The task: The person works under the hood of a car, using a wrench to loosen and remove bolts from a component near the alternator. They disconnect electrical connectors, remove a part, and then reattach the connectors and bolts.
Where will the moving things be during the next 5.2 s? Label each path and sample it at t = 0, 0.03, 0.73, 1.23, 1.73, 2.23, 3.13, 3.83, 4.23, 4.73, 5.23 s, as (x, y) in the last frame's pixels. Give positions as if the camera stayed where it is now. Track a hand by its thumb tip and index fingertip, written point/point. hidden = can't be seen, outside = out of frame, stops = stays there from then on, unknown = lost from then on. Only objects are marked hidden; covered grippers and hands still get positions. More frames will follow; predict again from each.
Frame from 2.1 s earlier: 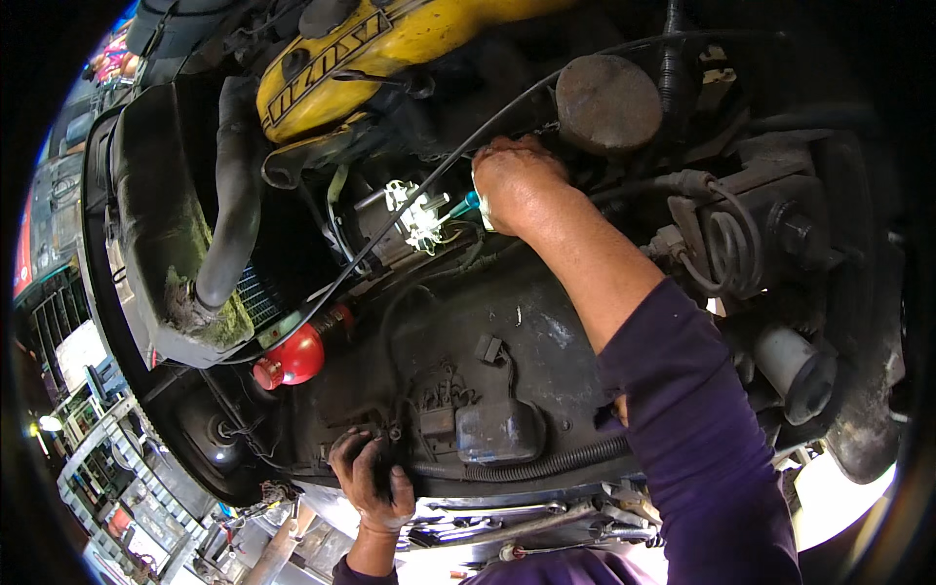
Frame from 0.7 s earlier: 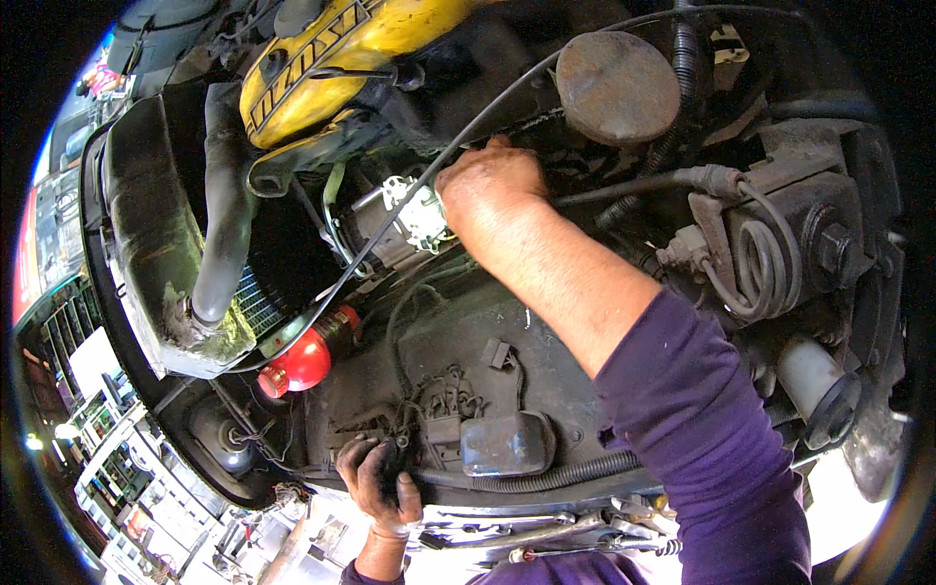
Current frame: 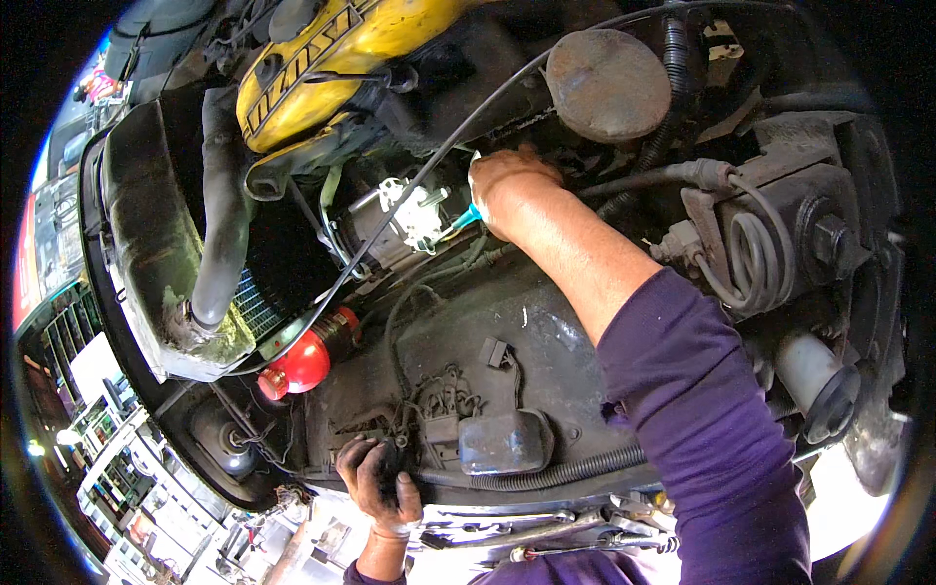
blue-handled screwdriver: (468, 218) (470, 219) (466, 228) (464, 219) (458, 216) (461, 228) hidden (483, 543) (535, 533) (554, 539) (554, 539)
left hand: (405, 472)/(382, 446) (405, 470)/(381, 445) (405, 470)/(383, 444) (406, 469)/(380, 443) (405, 469)/(378, 443) (405, 469)/(378, 442) (405, 467)/(382, 443) (415, 447)/(386, 431) (419, 440)/(392, 422) (409, 438)/(369, 410) (356, 303)/(330, 274)
right hand: (498, 206)/(490, 182) (504, 208)/(496, 186) (486, 224)/(500, 197) (493, 208)/(498, 188) (493, 206)/(489, 191) (498, 217)/(502, 208) (482, 212)/(481, 196) (521, 549)/(527, 538) (573, 546)/(564, 530) (552, 550)/(553, 545) (549, 553)/(559, 548)

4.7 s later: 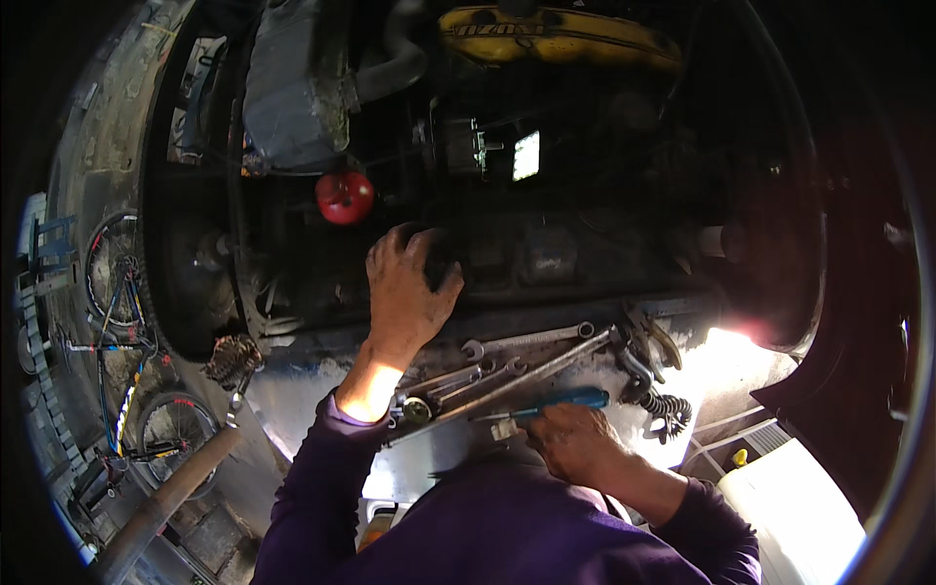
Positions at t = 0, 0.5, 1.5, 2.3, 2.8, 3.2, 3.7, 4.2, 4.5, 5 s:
cream electrical connector with wires: (505, 429) (495, 434) (485, 181) stops
left hand: (454, 267)/(433, 231) (491, 141)/(475, 123) (461, 113)/(447, 95) (463, 119)/(450, 98) (461, 120)/(448, 100) (455, 121)/(431, 109) (426, 110)/(374, 109) (431, 106)/(381, 106) stops
right hand: (540, 437)/(541, 432) (530, 454)/(536, 451) (488, 179)/(492, 184) (480, 179)/(490, 183) (479, 178)/(483, 178) (480, 171)/(486, 175) (485, 188)/(483, 188) (486, 197)/(488, 198) (483, 197)/(485, 200) (486, 193)/(488, 187)

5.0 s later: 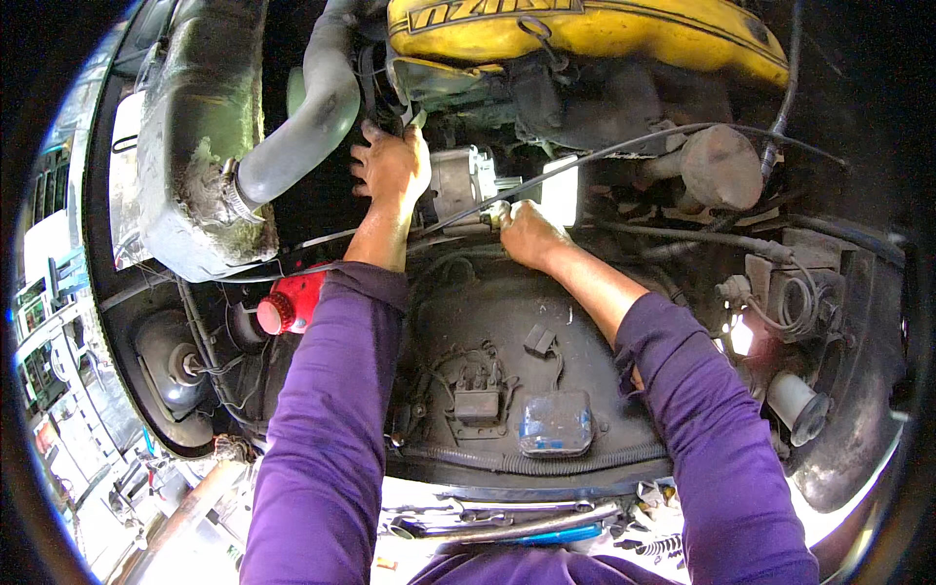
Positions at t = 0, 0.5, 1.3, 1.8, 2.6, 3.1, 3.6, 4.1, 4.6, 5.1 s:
cream electrical connector with wires: (499, 214) (496, 216) (482, 220) (478, 219) (464, 217) (474, 215) (477, 215) (479, 217) stops
left hand: (418, 125)/(360, 126) (417, 128)/(361, 128) (396, 132)/(344, 131) (388, 139)/(343, 131) (386, 136)/(337, 132) (390, 134)/(344, 128) (392, 134)/(342, 134) stops
right hand: (507, 230)/(511, 219) (505, 231)/(509, 232) (485, 220)/(484, 231) (486, 217)/(479, 236) (471, 225)/(468, 231) (475, 218)/(467, 227) (473, 216)/(469, 229) (481, 218)/(471, 229) (486, 216)/(478, 227) (487, 217)/(478, 233)

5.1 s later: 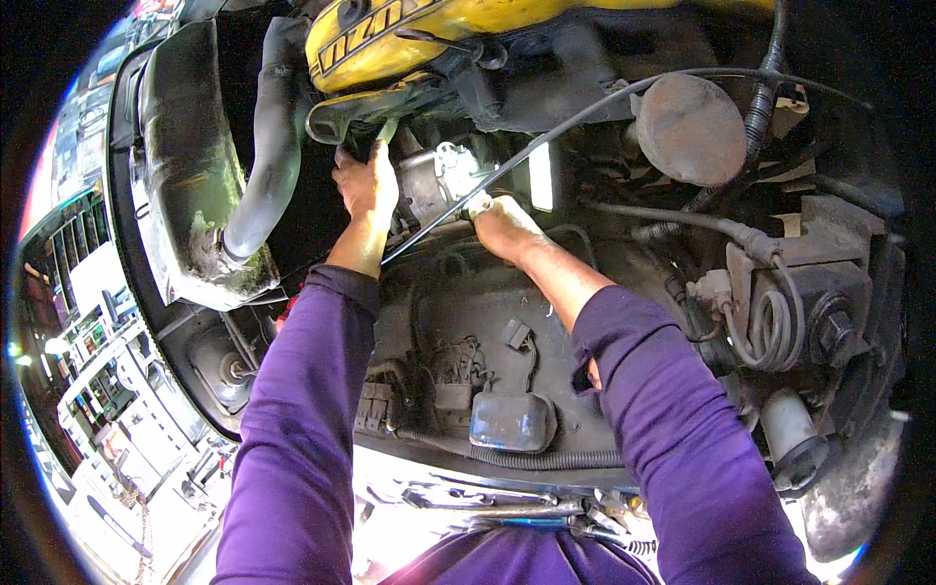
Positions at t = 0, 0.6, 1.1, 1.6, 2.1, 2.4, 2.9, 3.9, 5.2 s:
right hand: (478, 206)/(476, 221) (479, 208)/(474, 214) (470, 202)/(471, 214) (468, 197)/(471, 217) (470, 186)/(473, 203) (476, 188)/(475, 203) (477, 207)/(477, 210) (471, 208)/(481, 219) (486, 202)/(486, 225)

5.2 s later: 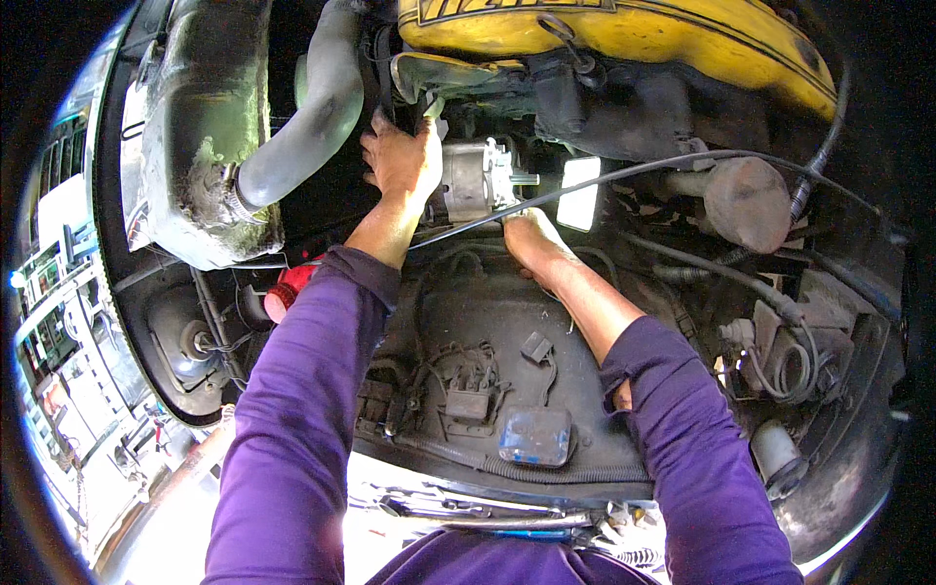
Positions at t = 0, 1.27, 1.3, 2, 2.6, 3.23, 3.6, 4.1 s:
right hand: (507, 207)/(501, 230) (519, 244)/(524, 234) (520, 241)/(524, 232) (516, 251)/(525, 232) (516, 240)/(522, 234) (515, 234)/(530, 218) (516, 225)/(522, 203) (514, 229)/(514, 221)

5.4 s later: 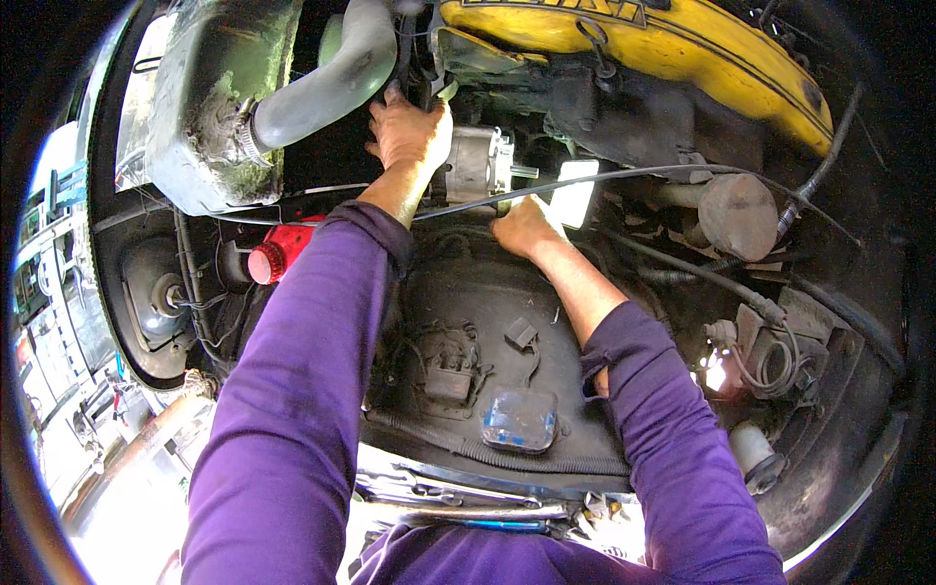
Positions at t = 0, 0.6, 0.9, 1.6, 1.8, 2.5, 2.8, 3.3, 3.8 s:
left hand: (450, 98)/(387, 86) (449, 104)/(392, 86) (448, 101)/(390, 86) (444, 86)/(384, 78) (435, 84)/(380, 75) (431, 96)/(381, 78) stops
right hand: (500, 220)/(507, 214) (499, 226)/(502, 216) (499, 225)/(501, 214) (496, 187)/(503, 187) (496, 186)/(498, 190) (491, 206)/(503, 187) (492, 210)/(503, 195) (481, 208)/(504, 190) (499, 205)/(513, 199)

